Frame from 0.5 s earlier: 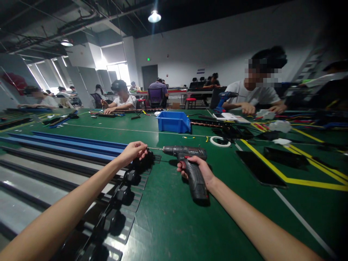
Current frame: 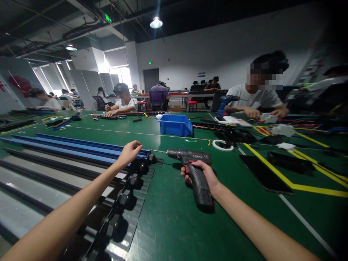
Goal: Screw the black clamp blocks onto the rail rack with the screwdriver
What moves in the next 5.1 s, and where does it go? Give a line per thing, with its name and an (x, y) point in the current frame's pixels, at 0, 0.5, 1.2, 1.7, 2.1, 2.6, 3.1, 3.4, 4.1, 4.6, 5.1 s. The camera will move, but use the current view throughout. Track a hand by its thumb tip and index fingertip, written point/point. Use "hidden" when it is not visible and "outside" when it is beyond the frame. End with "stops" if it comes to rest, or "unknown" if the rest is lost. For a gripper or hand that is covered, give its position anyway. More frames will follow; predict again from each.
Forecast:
black cordless screwdriver: (195, 168) (194, 170) (197, 179) (195, 180) (194, 180) (193, 180) stops
left hand: (144, 146)/(143, 147) (147, 157)/(149, 153) (147, 159)/(151, 152) stops
right hand: (192, 164)/(186, 167) (192, 168)/(187, 171) (191, 172)/(185, 175) (190, 172)/(184, 175) (190, 172)/(183, 174) (188, 172)/(183, 175) (187, 173)/(186, 175) (187, 173)/(186, 175) (186, 172)/(184, 174) stops

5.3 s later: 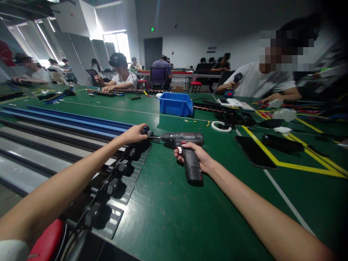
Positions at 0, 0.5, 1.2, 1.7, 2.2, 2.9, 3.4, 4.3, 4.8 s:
black cordless screwdriver: (188, 147) (193, 146) (191, 145) (195, 141) stops
left hand: (147, 136)/(149, 128) (146, 137)/(149, 127) (147, 136)/(149, 128) (138, 128)/(134, 132) (136, 129)/(130, 136) (135, 129)/(131, 135) (133, 129)/(130, 135) (130, 129)/(128, 133) (130, 128)/(127, 133)
right hand: (182, 146)/(178, 148) (191, 141)/(184, 141) (196, 135)/(184, 141) (195, 136)/(193, 141) (176, 145)/(184, 128) (150, 140)/(150, 132) (148, 143)/(147, 132) stops

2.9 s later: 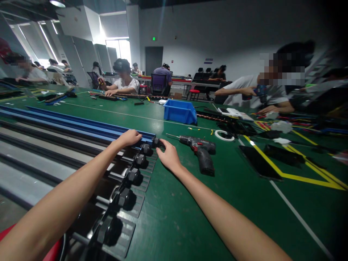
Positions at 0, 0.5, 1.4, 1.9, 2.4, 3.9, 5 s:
right hand: (159, 148)/(158, 139) (156, 151)/(155, 140) (156, 153)/(153, 140) (156, 152)/(153, 140) (139, 158)/(133, 156) outside/(86, 235) (81, 257)/(89, 236)

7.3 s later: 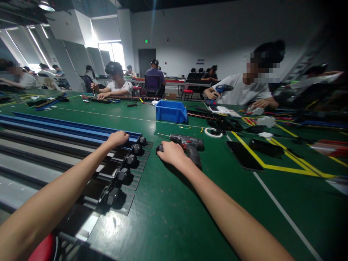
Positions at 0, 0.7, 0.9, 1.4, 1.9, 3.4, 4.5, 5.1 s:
black clamp block: (160, 149) (160, 149) (160, 149) (161, 149) (160, 149) (184, 124) (190, 130) (190, 131)
right hand: (160, 151)/(164, 149) (160, 151)/(163, 149) (160, 152)/(163, 149) (161, 151)/(164, 147) (159, 151)/(163, 148) (180, 123)/(185, 118) (186, 133)/(189, 127) (187, 134)/(188, 131)

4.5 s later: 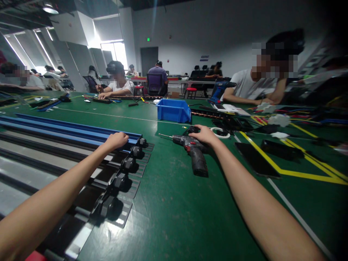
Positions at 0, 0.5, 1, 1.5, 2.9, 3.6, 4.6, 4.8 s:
black clamp block: (194, 130) (194, 132) (194, 132) (194, 132) (194, 131) (194, 131) (174, 150) (173, 151)
right hand: (190, 134)/(193, 127) (191, 135)/(192, 131) (190, 135)/(192, 134) (190, 135)/(192, 131) (190, 135)/(194, 130) (190, 134)/(194, 128) (172, 157)/(167, 144) (171, 159)/(166, 145)

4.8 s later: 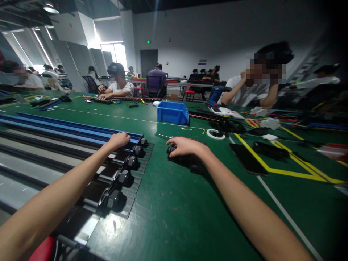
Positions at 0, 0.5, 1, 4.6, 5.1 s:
long silver and black rail: (14, 198) (14, 198) (14, 198) (23, 123) (101, 116)
right hand: (171, 157)/(166, 145) (173, 160)/(167, 148) (175, 139)/(171, 134) (122, 163)/(123, 161) (158, 130)/(159, 129)

